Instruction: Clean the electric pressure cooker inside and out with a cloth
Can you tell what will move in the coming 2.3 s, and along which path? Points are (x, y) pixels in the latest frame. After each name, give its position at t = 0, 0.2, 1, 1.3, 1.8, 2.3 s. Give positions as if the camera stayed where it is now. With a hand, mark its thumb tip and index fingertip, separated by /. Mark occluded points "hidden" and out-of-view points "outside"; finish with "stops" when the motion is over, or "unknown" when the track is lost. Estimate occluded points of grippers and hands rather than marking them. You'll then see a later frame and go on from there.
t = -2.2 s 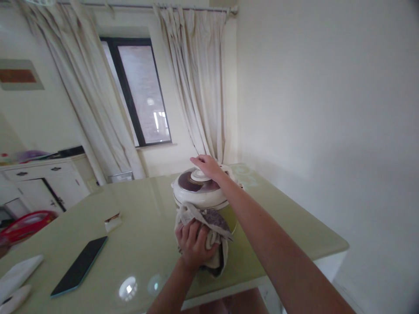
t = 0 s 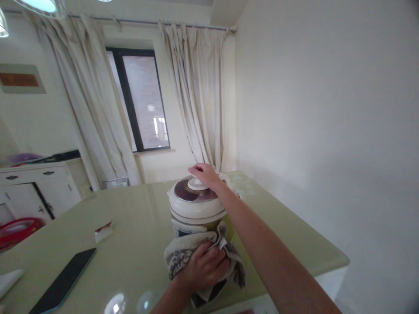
grey and white patterned cloth: (202, 257) (197, 253) (180, 250) (203, 248) (186, 239) (169, 208)
left hand: (223, 261)/(225, 261) (208, 256)/(208, 252) (174, 233)/(172, 221) (222, 247)/(216, 237) (185, 230)/(180, 224) (178, 184)/(176, 184)
right hand: (188, 169)/(190, 173) (188, 169)/(190, 174) (188, 168)/(190, 173) (188, 169)/(190, 174) (188, 169)/(190, 174) (194, 157)/(189, 171)

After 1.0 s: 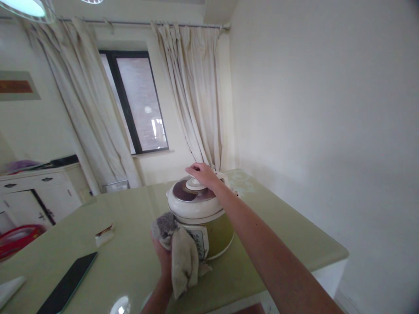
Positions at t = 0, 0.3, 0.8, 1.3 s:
grey and white patterned cloth: (180, 251) (203, 248) (186, 240) (168, 209)
left hand: (174, 234)/(171, 223) (222, 246)/(215, 236) (184, 231)/(180, 225) (176, 185)/(174, 186)
right hand: (185, 169)/(188, 174) (186, 169)/(188, 174) (185, 170)/(188, 174) (191, 157)/(187, 172)

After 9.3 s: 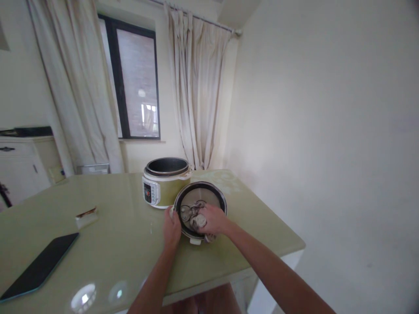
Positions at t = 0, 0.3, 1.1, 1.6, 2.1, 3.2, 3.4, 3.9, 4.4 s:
grey and white patterned cloth: (196, 220) (193, 218) (207, 196) (193, 221) (190, 213) (199, 214) (193, 206) (198, 215) (201, 211)
left hand: (175, 211)/(173, 206) (174, 212)/(172, 205) (177, 212)/(176, 205) (174, 213)/(173, 207) (174, 214)/(172, 207) (174, 211)/(175, 207) (175, 212)/(176, 206) (170, 213)/(170, 206) (211, 217)/(211, 200)
right hand: (198, 233)/(198, 217) (198, 227)/(195, 218) (208, 196)/(207, 191) (197, 224)/(195, 218) (183, 210)/(182, 202) (203, 210)/(204, 200) (194, 199)/(194, 188) (219, 200)/(222, 193) (222, 207)/(213, 207)

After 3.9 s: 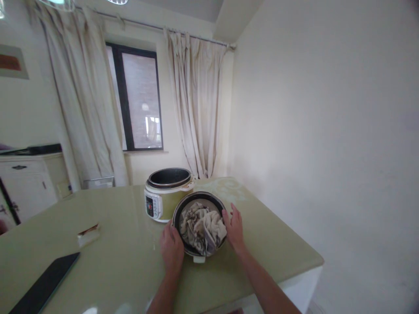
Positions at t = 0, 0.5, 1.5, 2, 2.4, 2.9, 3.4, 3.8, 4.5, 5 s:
grey and white patterned cloth: (202, 228) (206, 223) (201, 223) (211, 234) (189, 227) (213, 229) (193, 231) (216, 230) (200, 232) (214, 214)
left hand: (173, 227)/(173, 219) (216, 230)/(215, 211) (203, 220)/(203, 208) (217, 231)/(215, 223) (192, 220)/(194, 212) (219, 221)/(218, 219) (194, 223)/(194, 214) (221, 222)/(218, 217) (200, 223)/(198, 214) (214, 206)/(208, 203)
right hand: (223, 211)/(226, 203) (227, 218)/(218, 218) unknown

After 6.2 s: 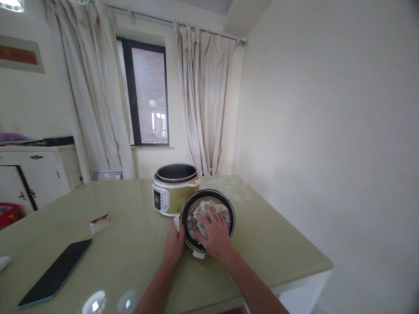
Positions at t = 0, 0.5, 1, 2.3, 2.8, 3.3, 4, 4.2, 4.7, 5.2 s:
grey and white patterned cloth: (209, 217) (210, 200) (231, 232) (227, 224) (215, 236) (194, 208) (223, 240) (201, 233) (212, 236) (194, 219)
round pressure cooker lid: (208, 221) (207, 222) (208, 221) (209, 222) hidden hidden (213, 225) (214, 227) (210, 226) (208, 221)
right hand: (201, 232)/(200, 213) (198, 203)/(197, 205) (224, 235)/(223, 222) (226, 217)/(222, 210) (207, 226)/(205, 220) (188, 217)/(186, 218) (222, 240)/(218, 232) (196, 221)/(194, 216) (211, 231)/(210, 224) (194, 221)/(194, 212)

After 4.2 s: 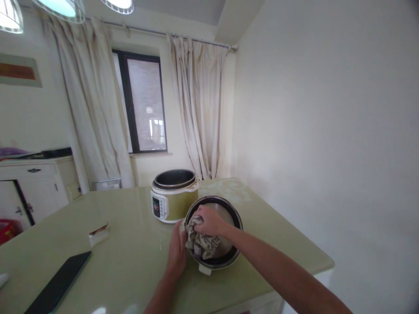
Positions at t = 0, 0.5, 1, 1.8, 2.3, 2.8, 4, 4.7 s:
grey and white patterned cloth: (201, 238) (211, 241) (193, 224) (257, 215) (227, 226) (226, 228) (223, 227) (234, 224)
round pressure cooker lid: (213, 232) (209, 231) (208, 226) (224, 213) (229, 203) (233, 194) stops
gold inner pot with black interior: (175, 179) (175, 179) (175, 179) (175, 179) (175, 179) (175, 179) (186, 173) (195, 249)
left hand: (183, 230)/(181, 220) (177, 229)/(178, 222) (178, 229)/(177, 222) (204, 220)/(202, 218) unknown
right hand: (195, 227)/(193, 221) (210, 236)/(209, 229) (194, 227)/(193, 217) (257, 223)/(265, 214) (232, 233)/(233, 221) (233, 231)/(231, 219) (233, 229)/(231, 218) (241, 224)/(242, 216)

